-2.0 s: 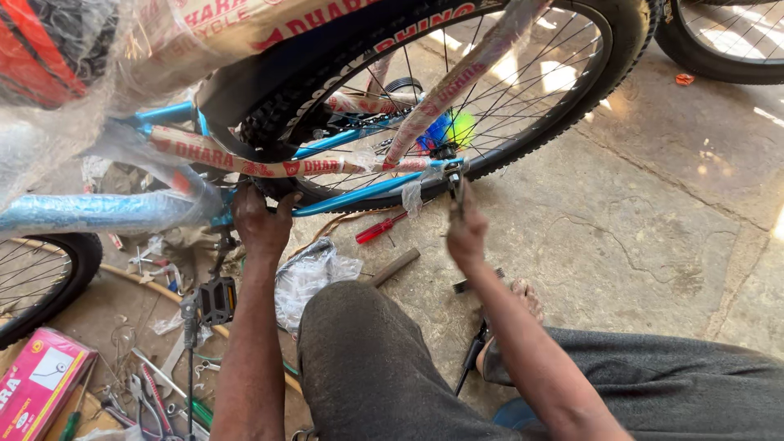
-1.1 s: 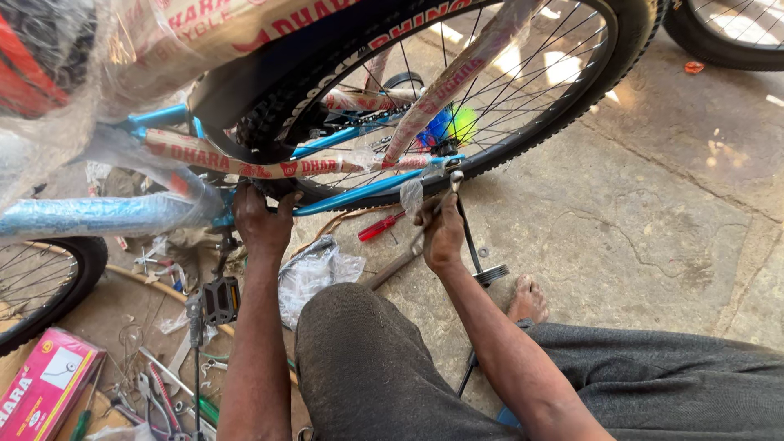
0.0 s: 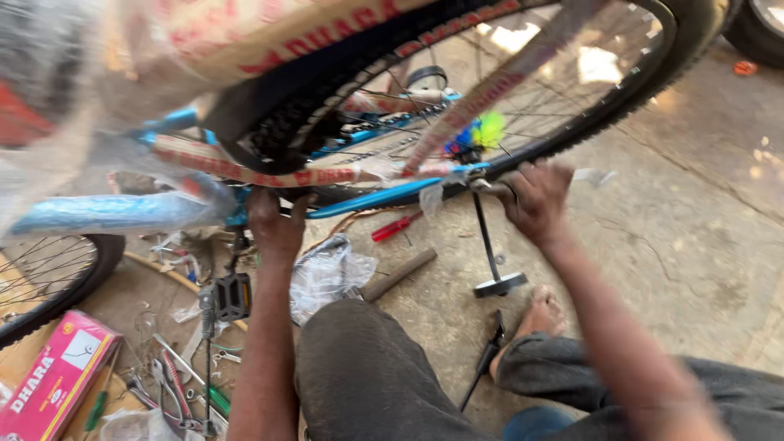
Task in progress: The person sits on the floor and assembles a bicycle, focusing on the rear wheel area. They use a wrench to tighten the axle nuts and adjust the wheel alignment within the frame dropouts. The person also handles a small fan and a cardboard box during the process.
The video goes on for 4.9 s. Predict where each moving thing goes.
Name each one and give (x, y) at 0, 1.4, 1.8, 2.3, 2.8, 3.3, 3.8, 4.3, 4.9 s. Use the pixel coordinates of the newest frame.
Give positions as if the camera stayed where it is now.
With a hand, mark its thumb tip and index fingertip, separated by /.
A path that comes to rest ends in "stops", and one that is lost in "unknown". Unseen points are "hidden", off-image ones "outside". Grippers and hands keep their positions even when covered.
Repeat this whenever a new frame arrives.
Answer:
long silver offset ring wrench: (543, 183) (567, 152) (605, 139) (563, 154) (543, 159) (557, 164) (563, 156) (560, 148) (531, 177)
blue bicycle in protective wrapping: (300, 162) (314, 159) (349, 152) (309, 166) (314, 162) (340, 105) (323, 133) (347, 111) (305, 176)
training wheel with black bracket: (497, 279) (497, 279) (497, 279) (497, 279) (497, 279) (497, 279) (497, 279) (502, 261) (491, 280)
left hand: (311, 198)/(282, 183) (405, 160)/(397, 165) (452, 146)/(444, 148) (407, 161)/(401, 166) (425, 178)/(401, 168) (410, 177)/(392, 161) (418, 176)/(396, 155) (486, 207)/(462, 204) (481, 175)/(483, 194)
right hand: (491, 187)/(504, 188) (511, 172)/(533, 184) (545, 159)/(566, 174) (511, 168)/(528, 189) (505, 184)/(513, 182) (576, 174)/(572, 168) (579, 165)/(552, 159) (573, 160)/(549, 150) (521, 172)/(518, 164)

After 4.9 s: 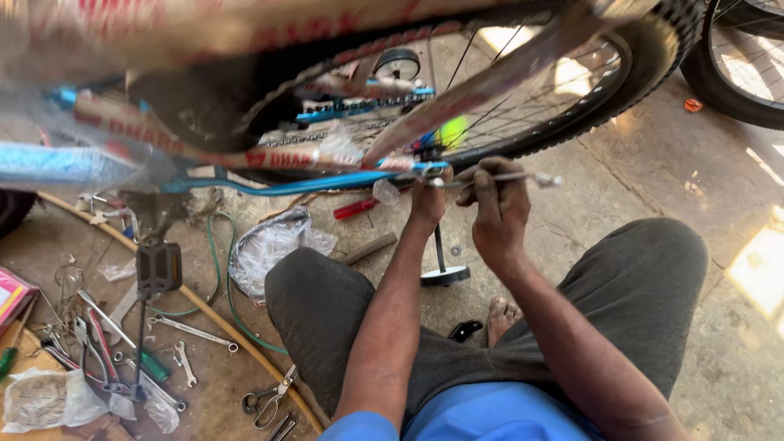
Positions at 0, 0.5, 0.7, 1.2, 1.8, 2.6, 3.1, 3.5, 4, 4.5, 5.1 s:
long silver offset ring wrench: (496, 179) (406, 193) (387, 207) (521, 178) (511, 182) (381, 202) (396, 197) (388, 206) (457, 212) (477, 176) (491, 188)
left hand: (448, 165)/(446, 184) (451, 166)/(443, 172) (449, 169)/(443, 175) (455, 161)/(452, 169) (452, 164)/(450, 180) (441, 172)/(430, 171) (445, 166)/(435, 165) (452, 157)/(444, 154) (457, 153)/(450, 149) (454, 159)/(447, 153) (455, 152)/(449, 155)
right hand: (487, 173)/(485, 164) (406, 199)/(401, 182) (366, 217)/(367, 207) (535, 161)/(523, 160) (522, 172)/(513, 171) (370, 204)/(363, 192) (368, 203)/(368, 188) (367, 215)/(357, 200) (450, 202)/(441, 191) (462, 175)/(467, 143) (484, 185)/(479, 187)

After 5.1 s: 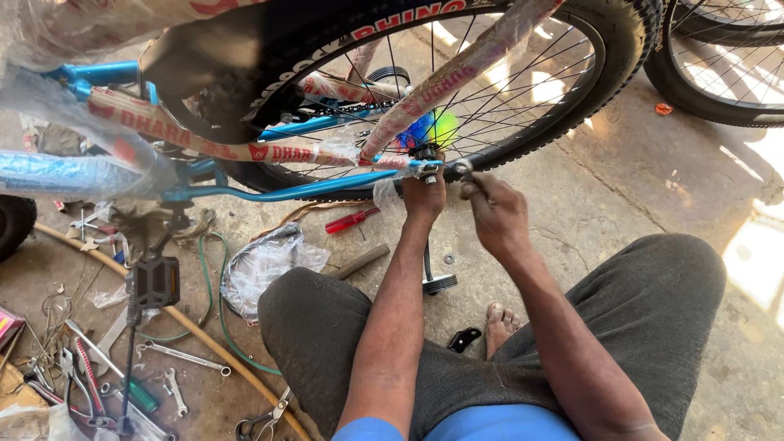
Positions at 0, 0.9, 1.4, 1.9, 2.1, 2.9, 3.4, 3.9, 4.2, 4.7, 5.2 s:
long silver offset ring wrench: (478, 184) (486, 182) (493, 171) (502, 191) (482, 186) (493, 174) (494, 178) (487, 179) (484, 181) (510, 174) (574, 165)
blue bicycle in protective wrapping: (263, 142) (263, 142) (263, 142) (263, 142) (263, 142) (263, 142) (261, 145) (291, 141) (283, 139) (327, 127) (435, 114)
training wheel with black bracket: (437, 279) (435, 280) (443, 275) (440, 279) (443, 277) (440, 275) (444, 280) (478, 280) stops
left hand: (443, 156)/(437, 161) (445, 159)/(440, 162) (444, 158)/(439, 161) (444, 165)/(436, 164) (447, 165)/(443, 170) (443, 156)/(438, 160) (445, 180)/(433, 188) (405, 126)/(381, 114) (383, 126)/(379, 130) (428, 115)/(419, 120) (531, 91)/(517, 96)
right hand: (471, 181)/(467, 185) (506, 168)/(496, 169) (506, 161)/(500, 154) (529, 181)/(516, 182) (486, 176)/(483, 172) (512, 162)/(494, 187) (461, 189)/(470, 181) (455, 182)/(470, 189) (456, 182)/(467, 188) (481, 177)/(492, 180) (530, 178)/(550, 176)

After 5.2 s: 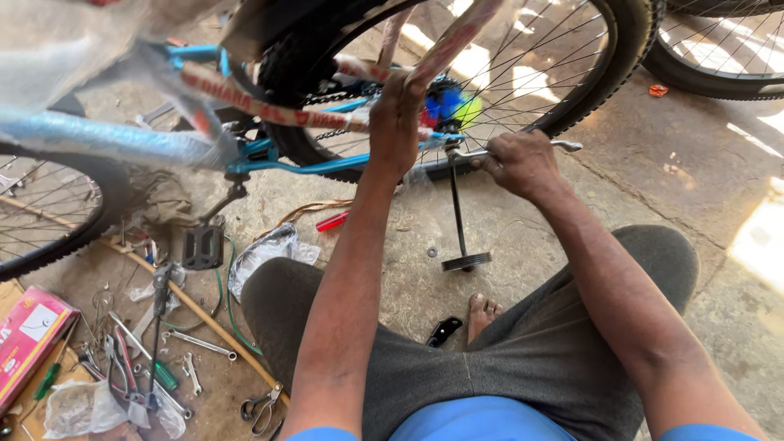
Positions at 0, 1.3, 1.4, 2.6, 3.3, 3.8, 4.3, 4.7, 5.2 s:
long silver offset ring wrench: (514, 149) (441, 170) (424, 169) (491, 150) (469, 180) (458, 150) (425, 177) (471, 156) (430, 179)
blue bicycle in protective wrapping: (300, 110) (217, 149) (199, 156) (276, 128) (265, 125) (233, 136) stops
left hand: (417, 84)/(421, 90) (290, 185)/(293, 188) (297, 190)/(299, 190) (425, 168)/(399, 144) (425, 172)/(396, 149) (399, 176)/(371, 157) stops
right hand: (475, 166)/(495, 162) (416, 170)/(427, 180) (403, 171)/(413, 181) (461, 161)/(473, 156) (441, 177)/(456, 180) (426, 159)/(444, 164) (408, 176)/(417, 178) (438, 169)/(455, 167) (418, 180)/(426, 179)

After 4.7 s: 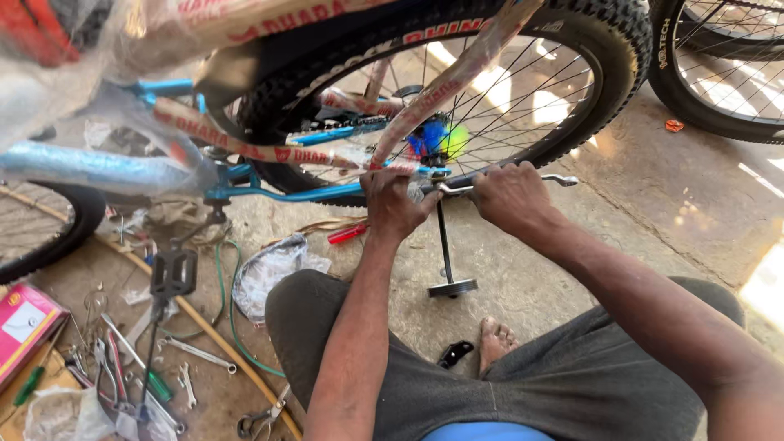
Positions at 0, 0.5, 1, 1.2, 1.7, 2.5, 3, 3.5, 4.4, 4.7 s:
long silver offset ring wrench: (508, 184) (463, 201) (501, 183) (486, 194) (495, 198) (468, 187) (430, 204) (494, 173) (461, 197) (474, 202)
blue bicycle in protective wrapping: (285, 145) (279, 151) (280, 149) (274, 156) (277, 147) (243, 160) (239, 164) (271, 144) (274, 146) (282, 140)
left hand: (439, 196)/(414, 172) (438, 199)/(410, 175) (437, 198)/(412, 175) (436, 200)/(408, 177) (430, 204)/(409, 176) (405, 203)/(383, 189) (412, 203)/(384, 186) (428, 194)/(405, 172) (432, 197)/(405, 175) (436, 197)/(411, 171)
right hand: (473, 193)/(489, 193) (452, 203)/(458, 202) (473, 191)/(497, 194) (463, 188)/(481, 195) (462, 202)/(490, 204) (485, 190)/(482, 192) (416, 210)/(418, 201) (464, 190)/(462, 184) (453, 206)/(448, 191) (459, 205)/(448, 197)

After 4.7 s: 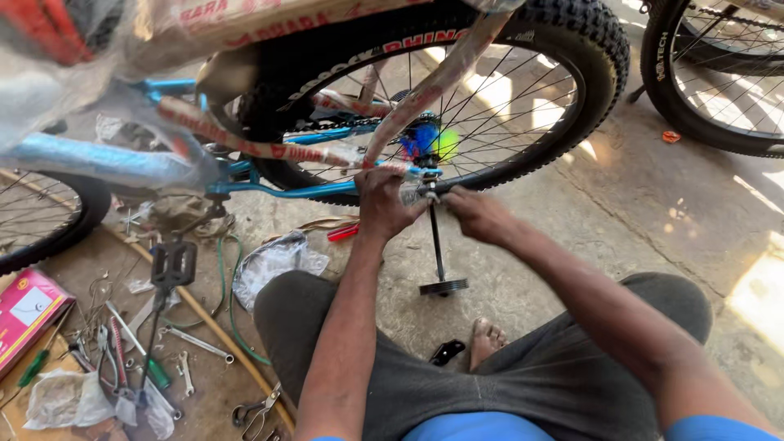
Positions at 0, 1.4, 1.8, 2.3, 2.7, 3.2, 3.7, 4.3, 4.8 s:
long silver offset ring wrench: (466, 206) (478, 207) (488, 181) (497, 188) (481, 187) (481, 187) (470, 184) (479, 193) (471, 193)
right hand: (452, 209)/(441, 200) (448, 202)/(455, 200) (515, 173)/(508, 174) (526, 160)/(528, 160) (560, 151)/(563, 151) (590, 154)/(587, 142) (474, 169)/(481, 168) (510, 193)/(507, 190) (514, 154)/(513, 159)

